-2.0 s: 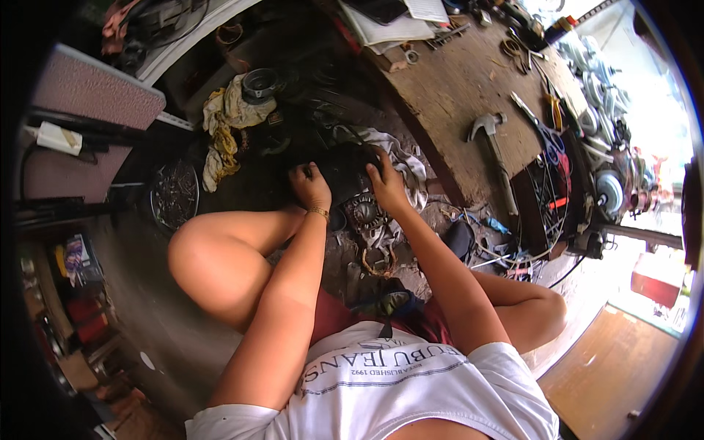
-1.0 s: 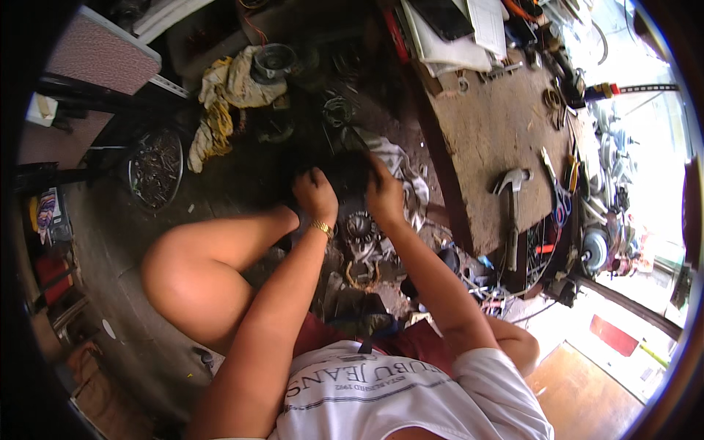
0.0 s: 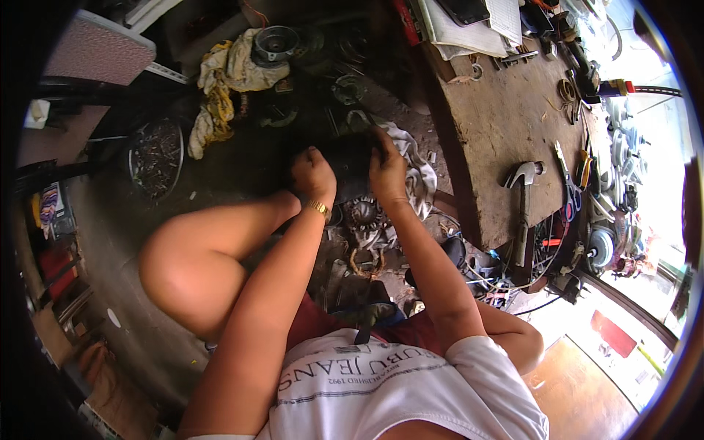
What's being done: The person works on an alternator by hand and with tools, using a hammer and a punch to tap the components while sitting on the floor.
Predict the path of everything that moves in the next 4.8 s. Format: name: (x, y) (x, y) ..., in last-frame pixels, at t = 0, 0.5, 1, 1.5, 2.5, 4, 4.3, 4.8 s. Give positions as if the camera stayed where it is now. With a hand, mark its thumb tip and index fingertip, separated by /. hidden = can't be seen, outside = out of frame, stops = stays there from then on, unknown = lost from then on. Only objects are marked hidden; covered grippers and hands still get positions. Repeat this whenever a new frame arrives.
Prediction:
hacksaw with black handle: (365, 121) (375, 134) (374, 131) (373, 130) (360, 141) (373, 152) (394, 203) (395, 202)
left hand: (312, 147)/(318, 156) (314, 155)/(320, 160) (308, 151)/(312, 153) (306, 150)/(311, 154) (304, 152)/(306, 154) (309, 154)/(316, 160) (298, 153)/(307, 160) (299, 155)/(306, 162)
right hand: (376, 157)/(375, 138) (383, 166)/(384, 143) (379, 162)/(383, 140) (376, 166)/(377, 145) (374, 177)/(374, 155) (379, 174)/(380, 157) (420, 245)/(419, 224) (422, 249)/(420, 228)

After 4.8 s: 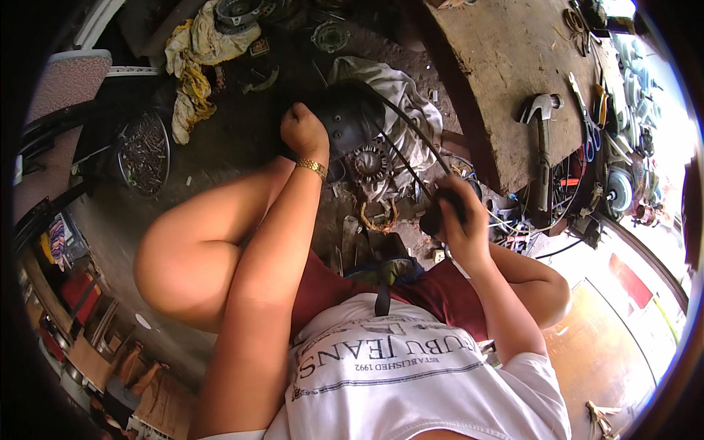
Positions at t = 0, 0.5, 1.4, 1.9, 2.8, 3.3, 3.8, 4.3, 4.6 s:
hacksaw with black handle: (411, 150) (412, 152) (378, 98) (377, 101) (369, 83) (396, 90) (368, 78) (414, 145) (365, 69)
left hand: (297, 105)/(306, 112) (295, 105)/(306, 111) (293, 101)/(302, 107) (292, 98)/(302, 105) (290, 95)/(295, 102) (283, 85)/(290, 87) (284, 89)/(290, 96) (293, 96)/(304, 103) (308, 97)/(315, 104)
right hand: (444, 202)/(441, 178) (446, 199)/(443, 176) (393, 132)/(393, 108) (390, 135)/(391, 110) (378, 109)/(378, 86) (407, 96)/(403, 85) (371, 109)/(384, 80) (446, 183)/(441, 146) (385, 101)/(381, 72)

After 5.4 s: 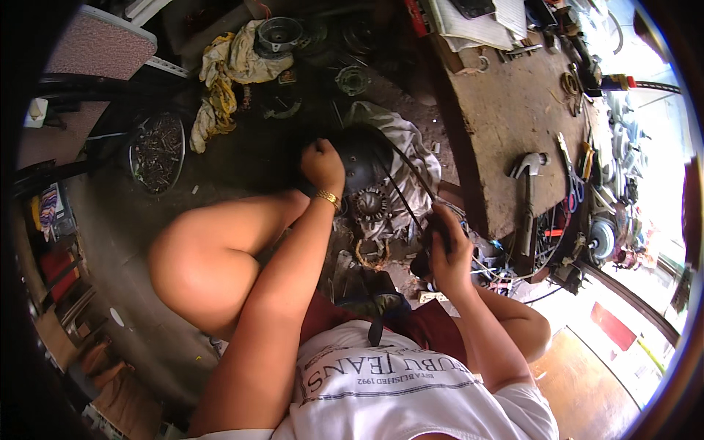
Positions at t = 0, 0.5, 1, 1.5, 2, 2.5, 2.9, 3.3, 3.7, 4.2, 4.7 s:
hacksaw with black handle: (412, 189) (419, 191) (413, 187) (412, 195) (421, 201) (413, 198) (408, 177) (382, 138) (378, 126) (386, 133) (384, 134)
right hand: (440, 232)/(438, 203) (446, 234)/(445, 206) (436, 231)/(433, 204) (431, 232)/(430, 206) (436, 238)/(435, 212) (432, 231)/(430, 205) (425, 213)/(424, 188) (396, 172)/(396, 147) (388, 147)/(391, 122) (397, 165)/(399, 142) (396, 163)/(395, 140)

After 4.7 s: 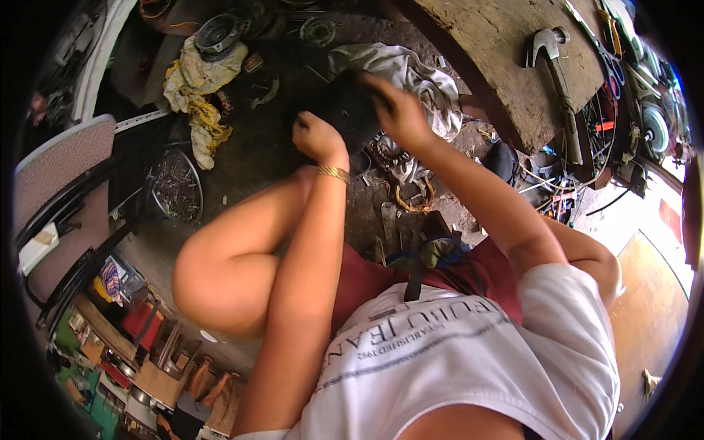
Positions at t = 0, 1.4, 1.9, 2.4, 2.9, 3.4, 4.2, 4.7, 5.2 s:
hacksaw with black handle: (350, 77) (414, 131) (409, 128) (416, 126) (397, 119) (389, 108) (329, 72) (474, 154) (470, 149)
left hand: (299, 114)/(307, 114) (293, 116)/(306, 119) (295, 118)/(307, 119) (293, 118)/(307, 120) (290, 116)/(303, 119) (290, 115)/(302, 116) (288, 112)/(298, 113) (295, 91)/(271, 97) (233, 87)/(222, 86)
right hand: (380, 100)/(364, 78) (469, 163)/(452, 135) (461, 160)/(444, 135) (470, 163)/(455, 137) (436, 147)/(422, 122) (426, 136)/(412, 111) (357, 98)/(343, 75) (479, 189)/(490, 165) (476, 179)/(474, 155)

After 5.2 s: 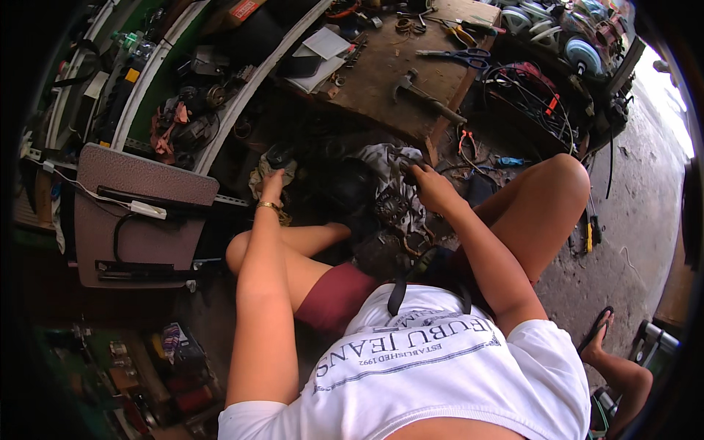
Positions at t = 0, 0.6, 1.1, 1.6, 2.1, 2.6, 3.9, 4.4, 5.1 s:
hacksaw with black handle: (405, 169) (424, 173) (411, 186) (412, 185) (410, 192) (404, 202) (381, 60) (366, 30) (371, 46)
left hand: (282, 171)/(278, 176) (320, 190)/(318, 194) (315, 202)/(316, 199) (313, 204)/(314, 201) (315, 202)/(315, 198) (321, 195)/(315, 197) (279, 116)/(274, 106) (316, 133)/(315, 122) (309, 140)/(306, 131)
right hand: (422, 189)/(412, 173) (425, 183)/(413, 174) (406, 216)/(393, 202) (407, 222)/(393, 202) (405, 227)/(390, 209) (396, 232)/(388, 226) (403, 32)/(394, 17) (407, 34)/(390, 1) (412, 45)/(393, 20)

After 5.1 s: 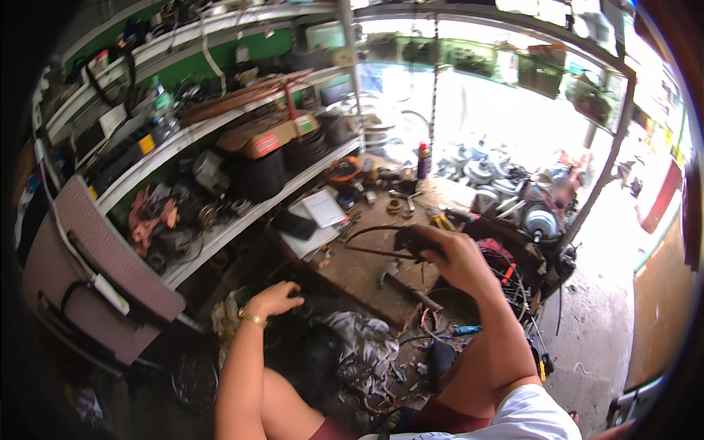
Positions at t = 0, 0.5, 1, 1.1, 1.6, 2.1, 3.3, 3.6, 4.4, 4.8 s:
hacksaw with black handle: (387, 242) (382, 261) (379, 260) (380, 258) (390, 243) (390, 230) (398, 239) (392, 231) stops
black smartphone: (294, 224) (294, 224) (294, 224) (294, 224) (294, 224) (299, 228) (257, 273) (269, 312) (257, 308) (270, 304)
left hand: (301, 302)/(296, 291) (302, 306)/(296, 295) (303, 301)/(297, 290) (299, 288)/(293, 275) (279, 232)/(290, 210) (281, 226)/(292, 215) (250, 293)/(256, 261) (258, 321)/(273, 296) (249, 316)/(264, 295) (261, 307)/(277, 292)
right hand: (427, 256)/(418, 230) (427, 261)/(415, 235) (427, 263)/(414, 240) (426, 263)/(413, 240) (440, 263)/(428, 238) (440, 260)/(430, 236) (415, 275)/(411, 265) (358, 231)/(368, 233) (350, 222)/(361, 220) (363, 218)/(368, 213)

